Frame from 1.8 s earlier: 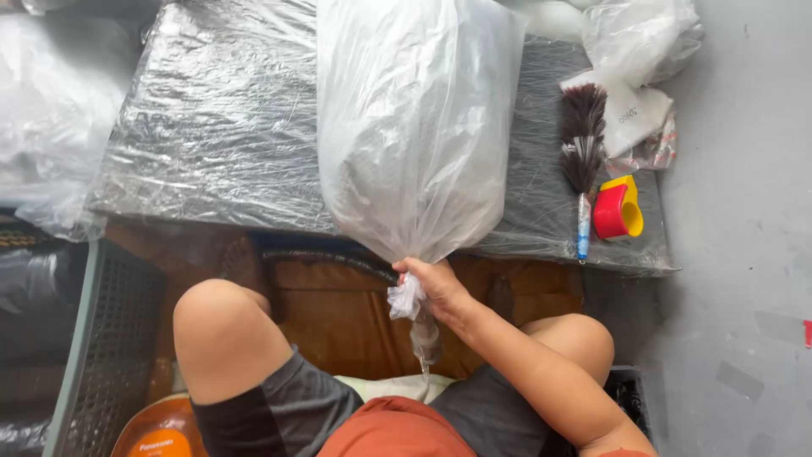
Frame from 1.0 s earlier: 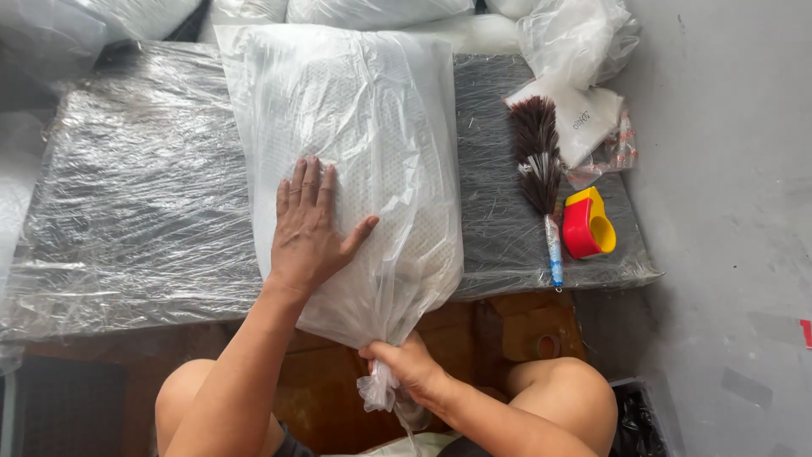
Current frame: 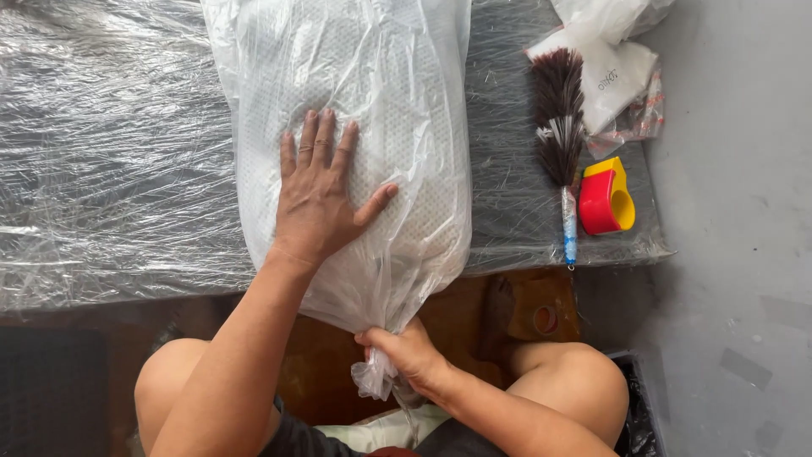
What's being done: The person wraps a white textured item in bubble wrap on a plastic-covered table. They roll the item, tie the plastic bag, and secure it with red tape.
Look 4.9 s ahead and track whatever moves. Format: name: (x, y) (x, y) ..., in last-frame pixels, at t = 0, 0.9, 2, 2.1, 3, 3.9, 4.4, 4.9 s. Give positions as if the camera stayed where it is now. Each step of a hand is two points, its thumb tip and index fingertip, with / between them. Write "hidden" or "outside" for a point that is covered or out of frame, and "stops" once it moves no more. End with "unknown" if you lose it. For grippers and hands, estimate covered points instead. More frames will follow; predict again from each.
left hand: (394, 191)/(352, 123) (395, 192)/(354, 129) (407, 196)/(378, 145) (468, 285)/(465, 274) unknown

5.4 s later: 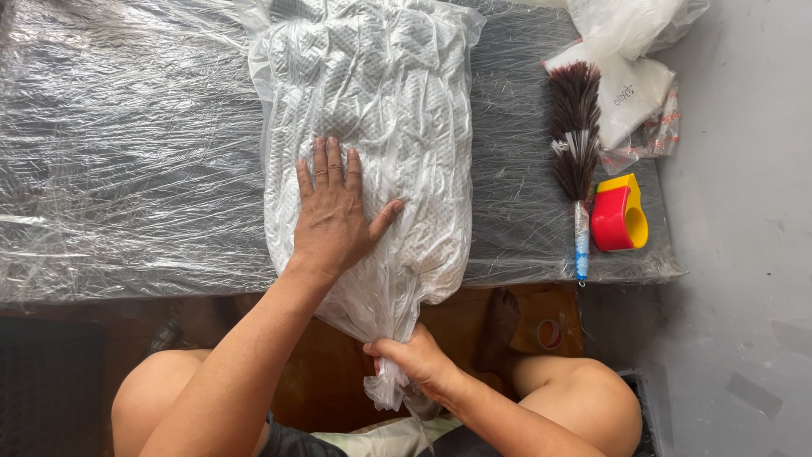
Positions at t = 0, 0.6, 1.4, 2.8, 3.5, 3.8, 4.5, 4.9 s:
left hand: (401, 203)/(350, 149) (402, 203)/(350, 149) (401, 204)/(351, 152) (400, 206)/(353, 154) (400, 201)/(353, 153) (402, 202)/(352, 151) (451, 243)/(426, 173) (452, 242)/(424, 173)
right hand: (368, 347)/(374, 343) (369, 348)/(376, 344) (370, 348)/(377, 345) (370, 347)/(378, 345) (376, 345)/(385, 345) (379, 345)/(388, 343) (374, 343)/(371, 334) (374, 341)/(377, 323)

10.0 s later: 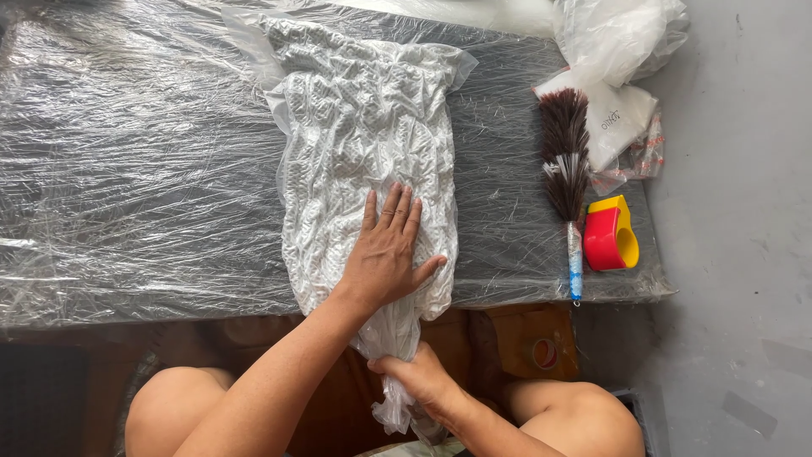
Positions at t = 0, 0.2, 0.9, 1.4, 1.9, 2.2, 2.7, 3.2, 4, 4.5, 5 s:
white textured pillow in a clear plastic bag: (367, 182) (368, 182) (367, 182) (370, 181) (374, 185) (375, 175) (368, 158) (371, 128) (377, 196) (369, 202) (367, 189)
left hand: (448, 259)/(420, 197) (447, 259)/(419, 197) (447, 259)/(420, 197) (443, 255)/(421, 199) (391, 86)/(380, 78) (387, 41)/(358, 33) (391, 2)/(331, 28) outside (431, 166)/(415, 96) (404, 151)/(389, 89) (430, 127)/(393, 84)
right hand: (372, 362)/(375, 352) (372, 363)/(375, 350) (373, 362)/(375, 349) (373, 362)/(375, 348) (371, 361)/(371, 349) (366, 368)/(374, 364) (372, 371)/(376, 362) (375, 365)/(382, 332) (383, 362)/(380, 351) (375, 363)/(382, 356) (372, 360)/(376, 348)

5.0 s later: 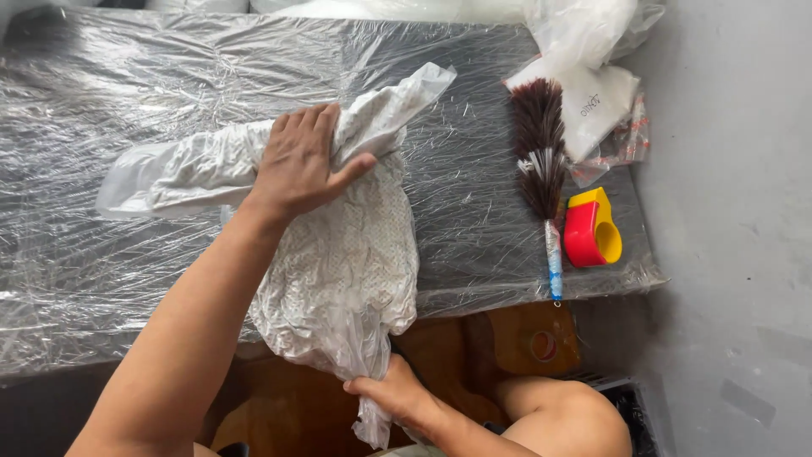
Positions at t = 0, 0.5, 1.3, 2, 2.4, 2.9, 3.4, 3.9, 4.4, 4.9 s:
white textured pillow in a clear plastic bag: (324, 218) (329, 228) (323, 218) (323, 215) (320, 212) (318, 218) (318, 214) (316, 210) (320, 227) (322, 244)
left hand: (372, 156)/(340, 109) (433, 163)/(370, 110) (416, 180)/(368, 126) (411, 148)/(365, 116) (274, 102)/(238, 133) (297, 197)/(246, 121) (304, 185)/(247, 128) (288, 72)/(241, 132) (352, 159)/(325, 116) (372, 234)/(325, 154)

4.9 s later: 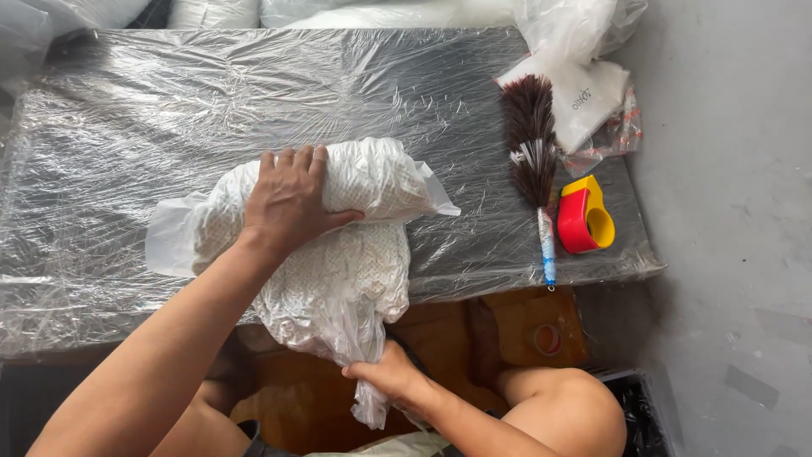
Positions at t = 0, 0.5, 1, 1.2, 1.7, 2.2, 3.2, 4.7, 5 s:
white textured pillow in a clear plastic bag: (320, 228) (322, 217) (320, 232) (322, 239) (327, 278) (324, 256) (309, 211) (316, 217) (317, 212)
left hand: (365, 217)/(321, 145) (357, 194)/(311, 139) (374, 234)/(326, 178) (379, 267)/(332, 208) (391, 360)/(346, 306) (390, 307)/(342, 250) (393, 189)/(382, 131) (343, 208)/(321, 118) (295, 213)/(266, 135)

